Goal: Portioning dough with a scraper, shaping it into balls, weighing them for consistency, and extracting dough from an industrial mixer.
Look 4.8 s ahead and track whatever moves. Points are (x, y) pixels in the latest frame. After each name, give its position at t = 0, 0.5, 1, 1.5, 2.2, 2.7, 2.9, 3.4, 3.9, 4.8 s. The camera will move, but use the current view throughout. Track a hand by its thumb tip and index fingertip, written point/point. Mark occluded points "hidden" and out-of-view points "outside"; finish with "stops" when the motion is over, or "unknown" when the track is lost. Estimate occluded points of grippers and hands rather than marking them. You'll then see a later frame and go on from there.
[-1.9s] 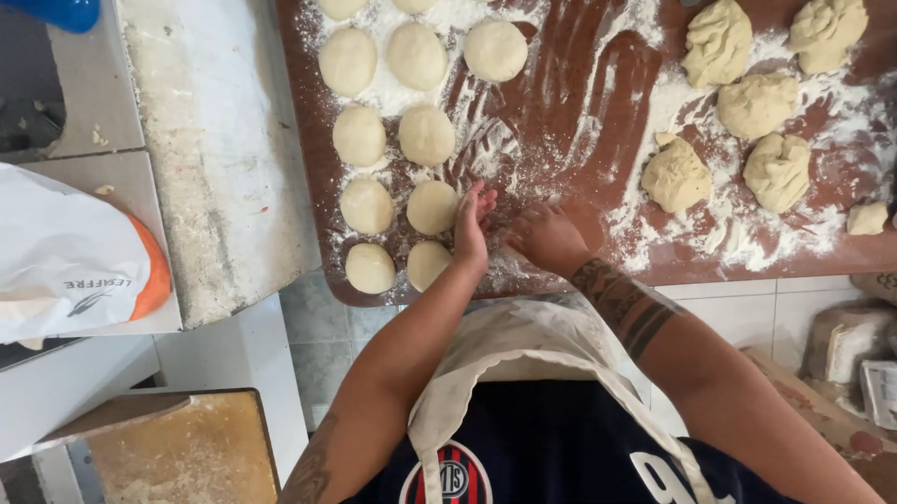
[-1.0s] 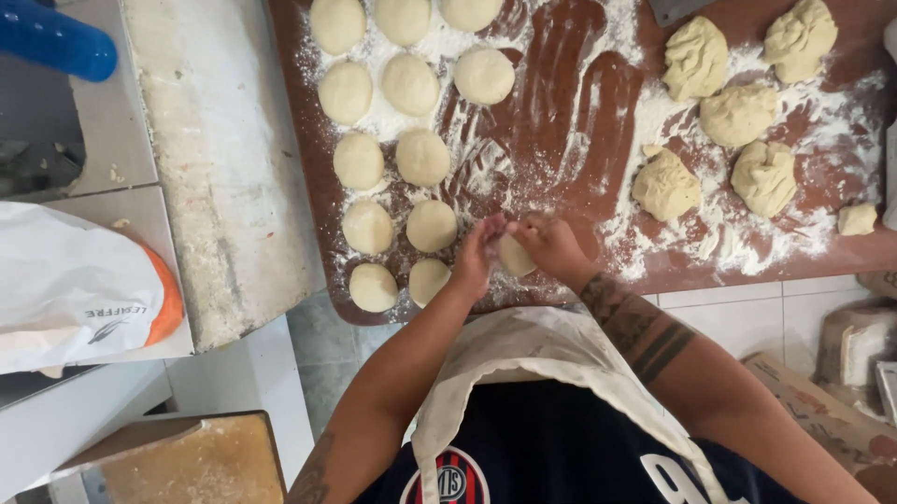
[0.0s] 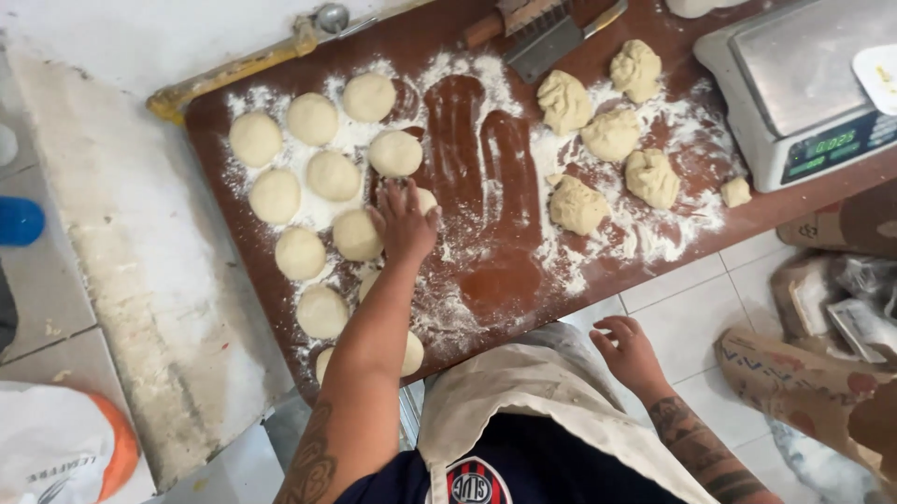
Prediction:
pale dough portion: (577, 204) (558, 199) (524, 222) (608, 213) (606, 217) (617, 230) (568, 232) (551, 247) (578, 248) (548, 261)
left hand: (436, 208)/(408, 181) (454, 324)/(440, 297) (496, 325)/(479, 306) (497, 317)/(476, 305) (577, 188)/(578, 197) (639, 204)/(607, 198) (554, 196)/(544, 212) (566, 212)/(549, 223) (524, 234)/(510, 226) (523, 229)/(515, 224)
right hand: (591, 333)/(597, 326) (560, 228)/(558, 189) (519, 236)/(516, 220) (607, 244)/(606, 220) (654, 189)/(616, 185) (642, 161)/(592, 202) (611, 196)/(590, 193) (584, 206)/(549, 214) (572, 241)/(576, 239) (541, 238)/(543, 253)

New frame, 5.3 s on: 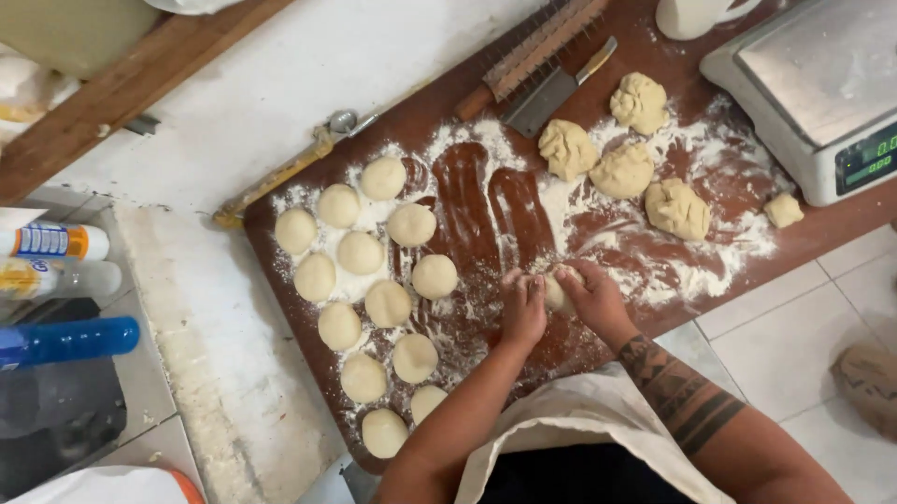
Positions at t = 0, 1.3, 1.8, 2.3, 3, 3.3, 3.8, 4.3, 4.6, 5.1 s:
pale dough portion: (558, 288) (538, 286) (558, 293) (557, 284) (532, 291) (503, 306) (514, 302) (525, 299) (543, 309) (592, 307)
left hand: (538, 286)/(535, 277) (521, 256)/(526, 267) (526, 264)/(521, 263) (522, 267)/(526, 266) (497, 271)/(503, 273) (478, 275)/(514, 272) (494, 274)/(522, 276) (487, 283)/(525, 271) (502, 285)/(532, 280) (564, 294)/(577, 275)
right hand: (558, 267)/(562, 262) (567, 264)/(561, 258) (537, 269)/(540, 276) (552, 268)/(557, 264) (523, 300)/(528, 288) (501, 320)/(510, 308) (507, 316)/(513, 304) (513, 306)/(532, 296) (531, 309)/(541, 310) (583, 314)/(587, 297)

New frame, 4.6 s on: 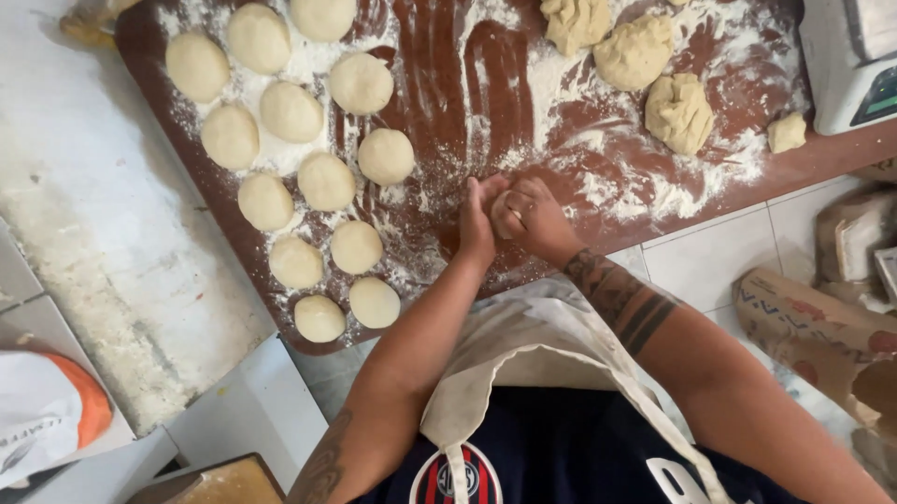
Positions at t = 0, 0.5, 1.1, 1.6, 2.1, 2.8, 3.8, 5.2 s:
pale dough portion: (510, 211) (564, 215) (606, 212) (587, 208) (570, 207) (589, 197) (539, 183) (412, 226)
left hand: (469, 177)/(504, 175) (539, 198)/(556, 177) (578, 192)/(595, 168) (525, 197)/(532, 182) (528, 188)/(547, 172) (541, 198)/(559, 174) (593, 187)/(572, 162) (421, 248)/(389, 213)
right hand: (497, 210)/(508, 211) (555, 223)/(562, 204) (589, 204)/(609, 197) (568, 216)/(581, 209) (561, 220)/(574, 208) (566, 210)/(592, 196) (674, 235)/(666, 228) (599, 270)/(604, 267)

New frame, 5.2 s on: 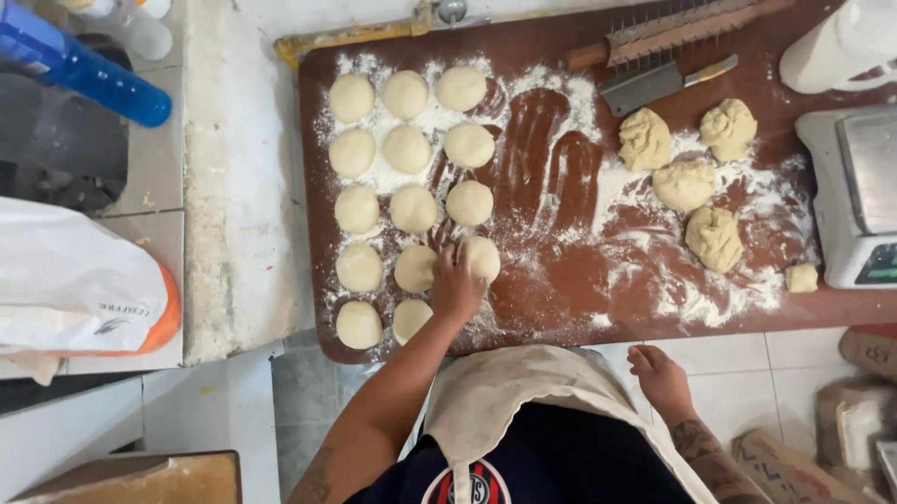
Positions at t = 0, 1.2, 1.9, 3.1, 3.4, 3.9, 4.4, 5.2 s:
pale dough portion: (713, 238) (699, 231) (733, 246) (642, 265) (647, 272) (563, 273) (579, 279) (669, 286)
left hand: (483, 279)/(464, 242) (519, 288)/(498, 267) (536, 300)/(511, 286) (668, 223)/(652, 236) (701, 238)/(673, 237) (571, 238)/(553, 241) (611, 250)/(584, 239) (569, 259)/(553, 256)
right hand: (629, 348)/(631, 351) (725, 267)/(717, 223) (770, 252)/(767, 246) (729, 248)/(686, 235) (699, 247)/(675, 255) (628, 266)/(607, 249) (605, 257)/(595, 254) (647, 279)/(661, 280)

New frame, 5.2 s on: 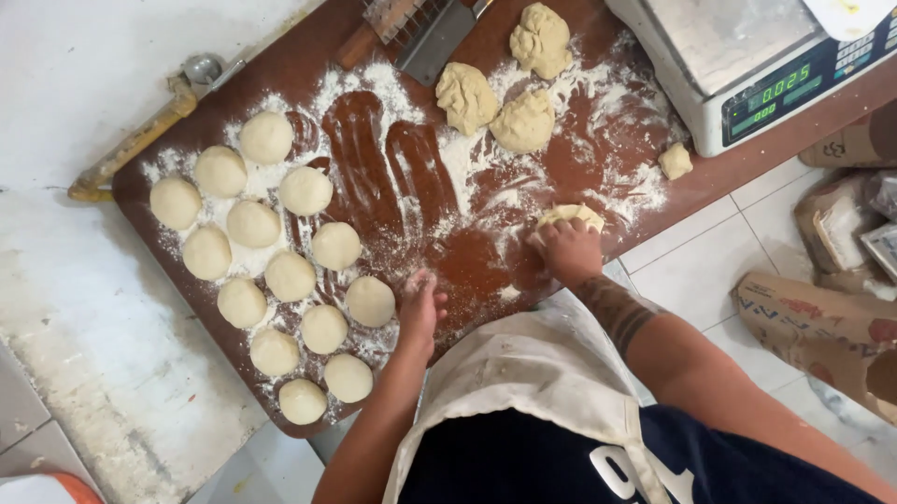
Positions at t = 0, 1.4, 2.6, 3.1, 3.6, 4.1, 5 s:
pale dough portion: (569, 224) (496, 245) (498, 270) (432, 293) (445, 306) hidden hidden
left hand: (431, 275)/(425, 271) (414, 256)/(421, 245) (420, 273)/(427, 274) (385, 270)/(420, 234) (419, 266)/(443, 268) (400, 271)/(429, 265) (406, 276)/(430, 269)
right hand: (532, 240)/(547, 233) (492, 231)/(498, 218) (479, 280)/(489, 261) (419, 311)/(411, 276) (443, 310)/(434, 290) (448, 300)/(460, 294) (432, 308)/(444, 300)

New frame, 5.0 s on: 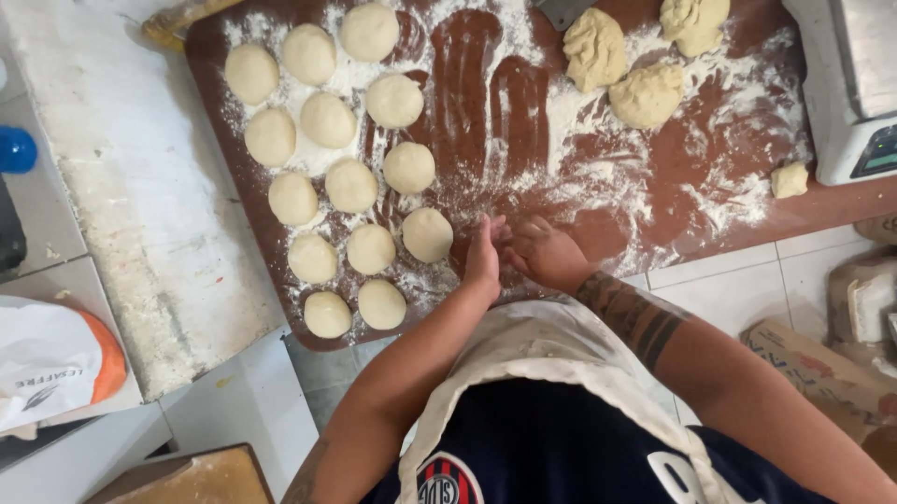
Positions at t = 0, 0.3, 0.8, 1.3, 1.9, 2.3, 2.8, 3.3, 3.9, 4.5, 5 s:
pale dough portion: hidden hidden hidden (589, 272) (629, 252) (622, 246) (621, 262) (535, 289) (434, 294) stops
left hand: (483, 214)/(504, 215) (480, 215)/(497, 205) (508, 229)/(526, 220) (561, 216)/(599, 221) (587, 218)/(600, 201) (588, 215)/(619, 196) (617, 218)/(621, 209) (510, 270)/(518, 262) (434, 290)/(420, 277) (442, 312)/(440, 284) (442, 311)/(426, 280)
right hand: (502, 253)/(514, 249) (516, 238)/(527, 232) (523, 253)/(545, 246) (573, 258)/(585, 252) (611, 245)/(625, 233) (605, 241)/(613, 219) (597, 249)/(609, 235) (545, 270)/(542, 261) (523, 304)/(530, 289) (557, 307)/(560, 297) (606, 240)/(612, 233)

